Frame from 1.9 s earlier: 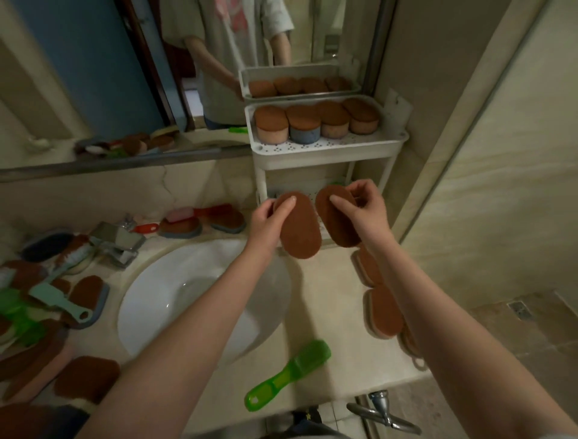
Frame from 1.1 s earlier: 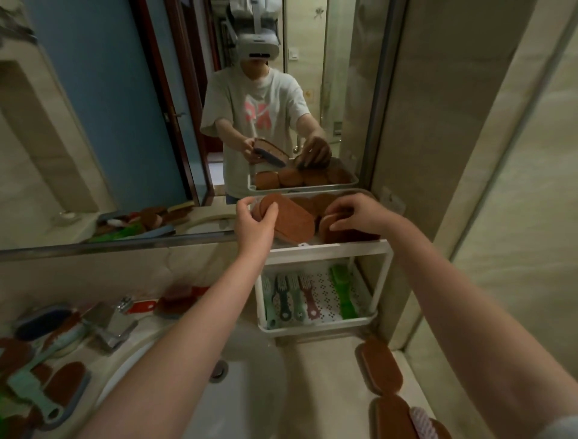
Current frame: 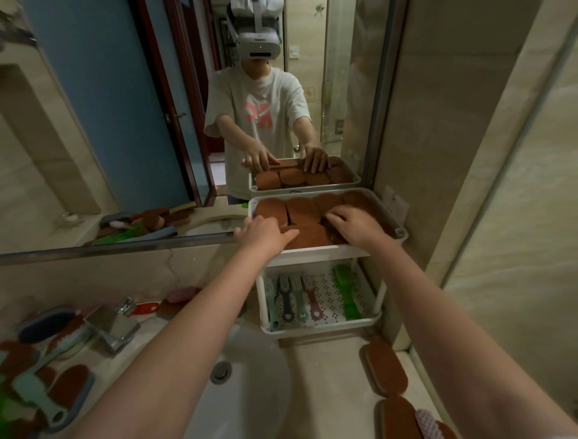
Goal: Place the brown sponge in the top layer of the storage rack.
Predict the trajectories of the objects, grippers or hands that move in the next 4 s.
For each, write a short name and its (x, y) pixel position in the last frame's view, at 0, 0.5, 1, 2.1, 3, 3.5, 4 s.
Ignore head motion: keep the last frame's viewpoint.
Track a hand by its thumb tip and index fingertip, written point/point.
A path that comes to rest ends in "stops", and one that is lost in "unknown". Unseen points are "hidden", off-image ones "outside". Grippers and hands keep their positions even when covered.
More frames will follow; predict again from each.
brown oval sponge: (348, 235) (364, 233) stops
brown oval sponge: (386, 367) (386, 367) (386, 367) (326, 350) (315, 404) (349, 413) (318, 382)
small pink brush: (429, 426) (429, 426) (429, 426) (429, 426) (422, 433) outside (367, 369)
left hand: (296, 226)/(275, 226) (300, 215)/(282, 217) (328, 324)/(323, 318) (318, 341)/(317, 344) (309, 379)/(305, 386) (342, 387)/(334, 391) (305, 357)/(304, 360)
right hand: (327, 214)/(325, 215) (340, 209)/(340, 200) (372, 340)/(376, 330) (321, 373)/(336, 348) outside/(436, 437) outside (363, 371)/(367, 379)

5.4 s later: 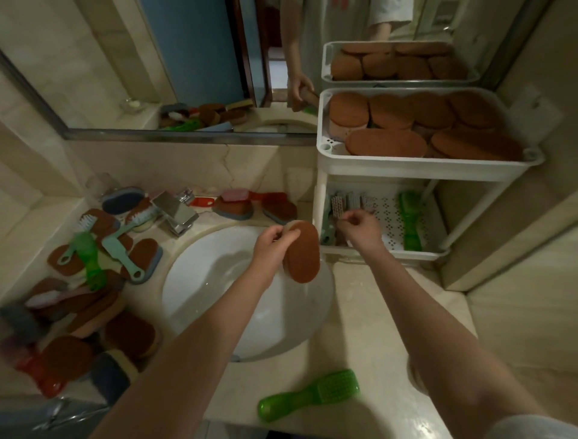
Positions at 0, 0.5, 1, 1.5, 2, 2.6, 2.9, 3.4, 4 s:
brown oval sponge: (302, 251) (389, 167) (472, 92) (486, 88) (488, 93) stops
brown oval sponge: (416, 373) (416, 373) (416, 373) (416, 373) (416, 373) (416, 373) (429, 373) (441, 376) (398, 312)
left hand: (297, 229)/(294, 232) (375, 136)/(368, 145) (451, 55)/(439, 83) (443, 122)/(422, 116) (436, 110)/(428, 110) (378, 272)/(378, 269) (374, 295)/(374, 293) (362, 299)/(362, 293) (396, 315)/(381, 306)
right hand: (338, 222)/(337, 221) (418, 172)/(402, 175) (459, 132)/(502, 75) (467, 82)/(489, 88) (473, 121)/(493, 109) (428, 302)/(442, 294) (429, 342)/(435, 335) (411, 340)/(417, 327) (426, 281)/(428, 296)

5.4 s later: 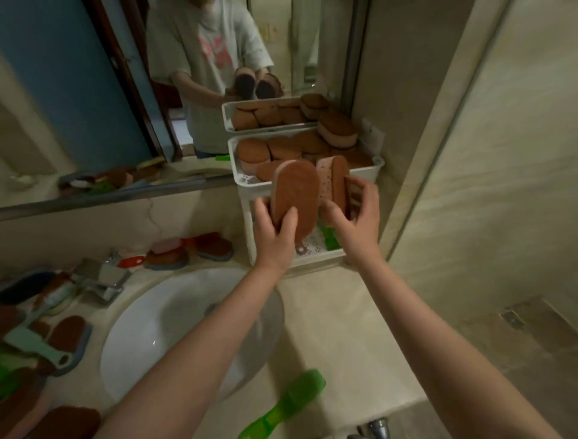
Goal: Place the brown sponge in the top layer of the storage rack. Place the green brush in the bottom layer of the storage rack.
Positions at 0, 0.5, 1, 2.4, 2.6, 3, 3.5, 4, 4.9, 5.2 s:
brown oval sponge: (294, 197) (254, 114) (268, 122) (282, 123) (280, 128) stops
brown oval sponge: (335, 188) (306, 96) (303, 114) (312, 115) (311, 118) (309, 126) stops
bright green brush: (283, 407) (283, 407) (283, 407) (283, 407) (283, 407) (283, 407) (283, 407) (255, 386) (175, 347) (129, 383)
left hand: (295, 207)/(283, 204) (254, 106)/(245, 120) (263, 110)/(250, 121) (294, 122)/(272, 101) (270, 117)/(261, 110) (222, 222)/(220, 219) (219, 361)/(215, 355) (205, 406)/(199, 406) (171, 352)/(168, 357) (140, 366)/(135, 363)
right hand: (325, 201)/(345, 179) (299, 109)/(313, 95) (293, 121)/(308, 119) (306, 112)/(309, 105) (292, 121)/(295, 108) (260, 232)/(258, 222) (257, 391)/(242, 349) (251, 398)/(243, 376) (196, 316)/(201, 308) (169, 367)/(171, 359)

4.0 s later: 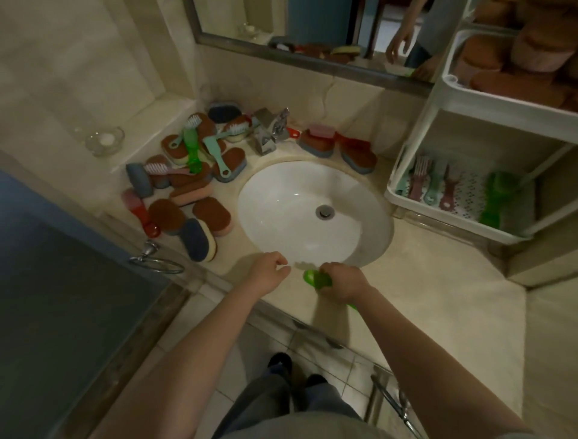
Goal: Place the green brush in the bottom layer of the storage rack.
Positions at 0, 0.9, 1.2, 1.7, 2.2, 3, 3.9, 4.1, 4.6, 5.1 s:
bright green brush: (327, 283) (296, 209) (259, 209) (180, 188) (158, 158) (207, 146) (366, 169) (374, 171) (372, 166) (360, 227)
small mint green brush: (217, 156) (217, 156) (217, 156) (217, 156) (215, 156) (244, 137) (407, 190) (431, 187) (441, 177) (434, 177)
left hand: (288, 266)/(284, 263) (291, 210)/(284, 215) (268, 205)/(265, 202) (188, 188)/(191, 186) (167, 162)/(167, 160) (209, 148)/(207, 146) (371, 175)/(370, 170) (381, 176)/(381, 171) (382, 170)/(380, 165) (365, 227)/(365, 225)
right hand: (319, 289)/(322, 271) (321, 198)/(328, 195) (284, 220)/(289, 215) (228, 196)/(233, 196) (213, 157)/(219, 159) (237, 140)/(237, 146) (417, 202)/(413, 196) (436, 199)/(434, 195) (447, 183)/(440, 186) (445, 185)/(443, 183)

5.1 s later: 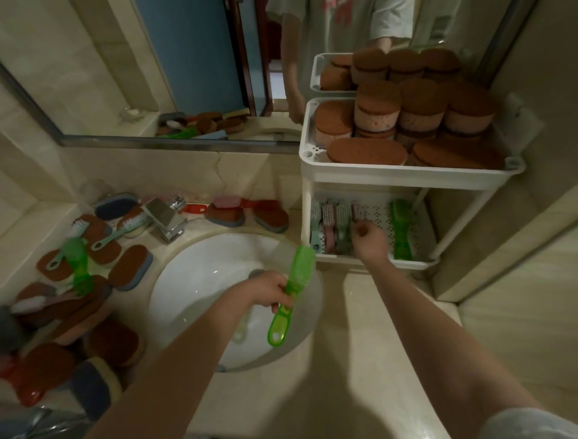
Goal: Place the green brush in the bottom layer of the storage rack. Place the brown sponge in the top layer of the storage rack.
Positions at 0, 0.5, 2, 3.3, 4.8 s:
bright green brush: (292, 295) (364, 232) (389, 230) stops
yellow sponge with brown and dark faces: (96, 387) (96, 387) (96, 387) (139, 328) (294, 141)
brown oval sponge: (115, 342) (115, 342) (115, 342) (115, 344) (269, 147)
left hand: (292, 303)/(290, 303) (372, 238)/(372, 236) (276, 254)/(279, 255) (102, 358)/(113, 317) (266, 130)/(273, 138)
right hand: (356, 232)/(355, 229) (385, 254)/(379, 263) (298, 258)/(304, 263) (136, 331)/(157, 318) (277, 129)/(303, 119)

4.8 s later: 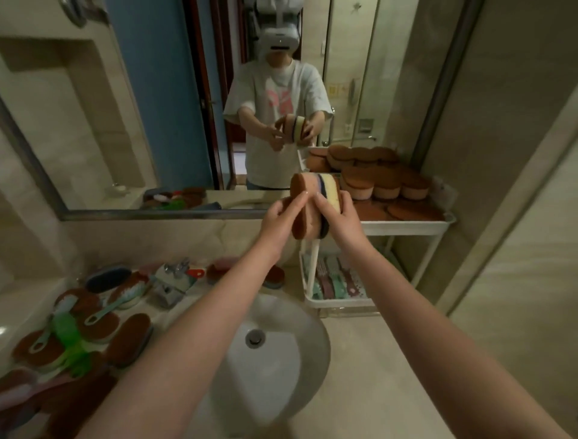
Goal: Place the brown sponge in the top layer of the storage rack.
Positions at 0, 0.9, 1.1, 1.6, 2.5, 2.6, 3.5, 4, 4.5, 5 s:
yellow sponge with brown and dark faces: (330, 201) (375, 153) (374, 156) (399, 174) (423, 199) stops
brown oval sponge: (305, 206) (328, 176) stops
brown and blue oval sponge: outside outside outside outside outside outside outside outside outside (142, 319)
brown oval sponge: (96, 388) (96, 388) (96, 388) (96, 388) (96, 388) (96, 388) (96, 388) (94, 396) (128, 385) (175, 301)
left hand: (306, 195)/(304, 201) (349, 164)/(318, 164) (349, 164)/(318, 166) (373, 194)/(363, 192) (361, 198)/(360, 197) (350, 201)/(350, 200) (75, 401)/(66, 390) outside/(61, 418) outside/(69, 418) (132, 303)/(133, 307)
right hand: (314, 194)/(324, 188) (386, 148)/(388, 147) (388, 151)/(390, 149) (410, 181)/(413, 157) (401, 213)/(394, 194) (384, 216)/(378, 201) (120, 373)/(119, 345) (113, 405)/(100, 386) (116, 406)/(131, 373) (162, 305)/(175, 290)

